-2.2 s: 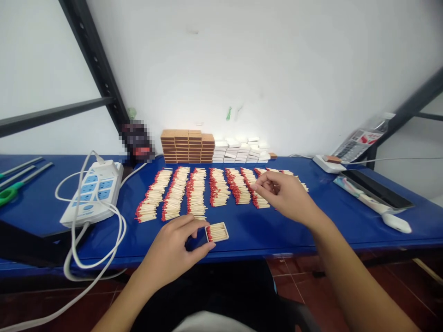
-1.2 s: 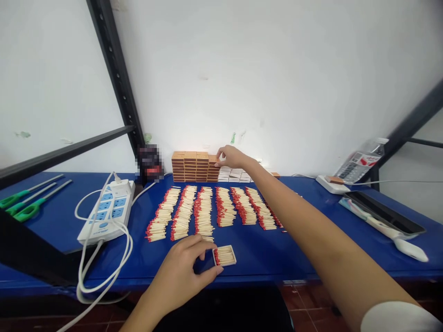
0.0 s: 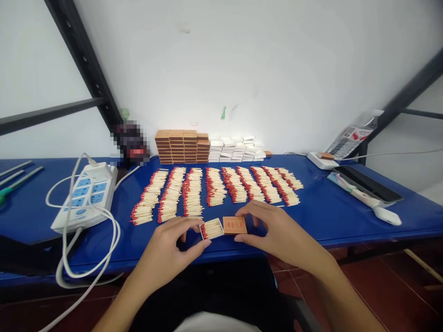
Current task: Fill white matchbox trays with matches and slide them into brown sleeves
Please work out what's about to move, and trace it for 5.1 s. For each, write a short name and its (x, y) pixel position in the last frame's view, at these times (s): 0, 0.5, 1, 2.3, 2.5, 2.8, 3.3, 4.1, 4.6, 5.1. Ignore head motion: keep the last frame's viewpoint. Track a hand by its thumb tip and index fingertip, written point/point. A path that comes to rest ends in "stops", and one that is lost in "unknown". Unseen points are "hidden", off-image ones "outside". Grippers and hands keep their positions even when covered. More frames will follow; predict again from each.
white tray full of matches: (212, 229) (211, 231) (212, 232) (209, 233) (210, 234) (208, 237) (209, 239) hidden hidden hidden
brown matchbox sleeve: (235, 225) (231, 227) (233, 228) (233, 231) (234, 231) (232, 233) (231, 236) (212, 258) (278, 160) (279, 154)
left hand: (205, 239)/(205, 224) (205, 241)/(205, 224) (206, 244)/(206, 227) (202, 245)/(203, 225) (201, 247)/(202, 227) (201, 251)/(205, 231) (204, 253)/(208, 232) (210, 291)/(212, 235) (208, 252)/(210, 233) (203, 248)/(205, 241)
right hand: (235, 237)/(236, 224) (232, 240)/(232, 222) (234, 243)/(232, 222) (232, 246)/(229, 222) (231, 246)/(228, 222) (230, 248)/(226, 224) (230, 250)/(225, 226) (209, 282)/(203, 247) (274, 168)/(274, 161) unknown

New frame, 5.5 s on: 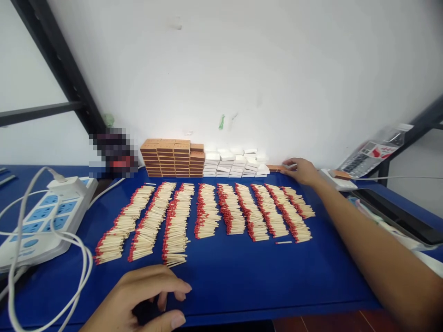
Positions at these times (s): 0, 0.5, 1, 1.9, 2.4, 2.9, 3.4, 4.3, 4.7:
brown matchbox sleeve: (287, 167) (277, 171) stops
white matchbox tray: (262, 158) (262, 158) (263, 157) (184, 298) (170, 305) (160, 313) (162, 306) stops
pinch of red-tipped matches: hidden hidden hidden hidden hidden hidden (177, 270) (177, 269) (160, 311)
left hand: (180, 310)/(184, 292) (180, 308)/(186, 293) (181, 308)/(186, 293) (189, 309)/(193, 284) (167, 321)/(173, 294) (147, 330)/(159, 305) (152, 325)/(159, 301) (157, 329)/(159, 295) (159, 330)/(156, 299)
right hand: (279, 171)/(282, 167) (277, 163)/(277, 163) (269, 158)/(269, 159) (194, 289)/(192, 286) (177, 270)/(179, 272) (179, 267)/(183, 270) (184, 269)/(187, 275) (186, 266)/(188, 272) (172, 300)/(174, 301)

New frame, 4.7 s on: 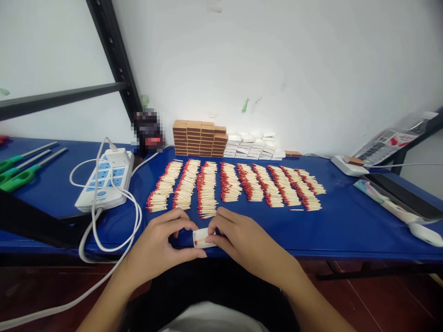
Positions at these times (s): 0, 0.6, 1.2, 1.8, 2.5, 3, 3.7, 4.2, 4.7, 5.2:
pinch of red-tipped matches: hidden (208, 216) (211, 222) (212, 222) (212, 225) (203, 238) (205, 242) (206, 242) (206, 240) hidden
pinch of red-tipped matches: hidden hidden hidden hidden hidden hidden (206, 217) (206, 216) (208, 220) (203, 235)
left hand: (203, 252)/(199, 233) (205, 258)/(201, 234) (203, 255)/(200, 233) (203, 255)/(200, 234) (203, 251)/(201, 232) (201, 246)/(200, 229) (200, 247)/(199, 230) (200, 247)/(199, 230) (200, 245)/(199, 230) (200, 242)/(198, 229)
right hand: (211, 235)/(212, 236) (214, 219)/(208, 218) (216, 218)/(217, 221) (216, 220)/(219, 223) (217, 225)/(218, 228) (212, 237)/(213, 241) (213, 217)/(211, 219) (213, 217)/(212, 218) (213, 218)/(216, 220) (208, 231)/(208, 233)

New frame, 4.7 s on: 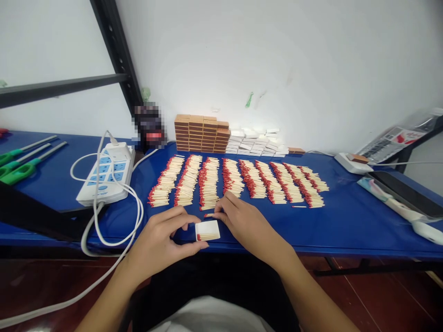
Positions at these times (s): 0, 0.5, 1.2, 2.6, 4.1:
pinch of red-tipped matches: (210, 215) (205, 230) hidden hidden hidden
right hand: (215, 213)/(218, 215) (210, 226)/(210, 228) (214, 213)/(209, 211) (216, 210)/(216, 212) (215, 210)/(212, 209)

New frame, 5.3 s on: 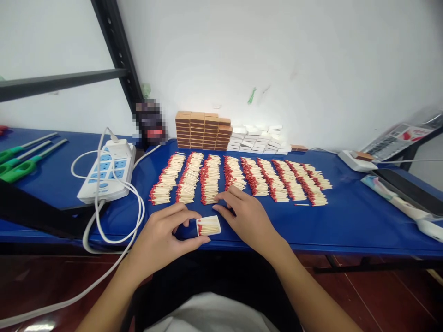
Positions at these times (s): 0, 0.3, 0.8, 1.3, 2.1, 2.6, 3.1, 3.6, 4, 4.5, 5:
pinch of red-tipped matches: hidden (214, 205) (215, 210) (215, 210) (214, 211) (214, 212) (214, 212) (207, 222) hidden hidden hidden
red-tipped match: hidden hidden hidden hidden hidden hidden hidden hidden (215, 211) (214, 210) (211, 221)
right hand: (217, 204)/(216, 203) (218, 205)/(219, 208) (223, 209)/(223, 211) (222, 207)/(222, 211) (221, 211)/(221, 213) (220, 212)/(221, 214) (221, 211)/(222, 216) (217, 220)/(218, 224) (223, 210)/(223, 212) (222, 209)/(223, 212) (222, 217)/(223, 221)

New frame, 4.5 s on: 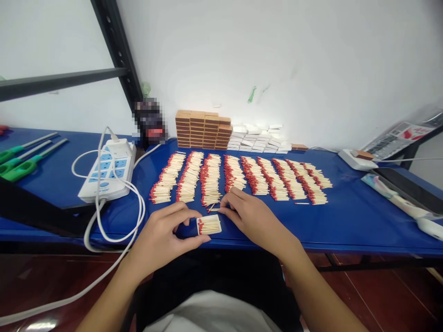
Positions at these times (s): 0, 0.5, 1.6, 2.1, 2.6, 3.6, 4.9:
red-tipped match: (215, 209) (211, 220) hidden hidden hidden hidden hidden
right hand: (222, 208)/(223, 211) (223, 216)/(223, 220) (231, 203)/(226, 208) (226, 209)/(223, 212) (219, 208)/(217, 211) (220, 210)/(220, 213) (219, 215)/(219, 218)

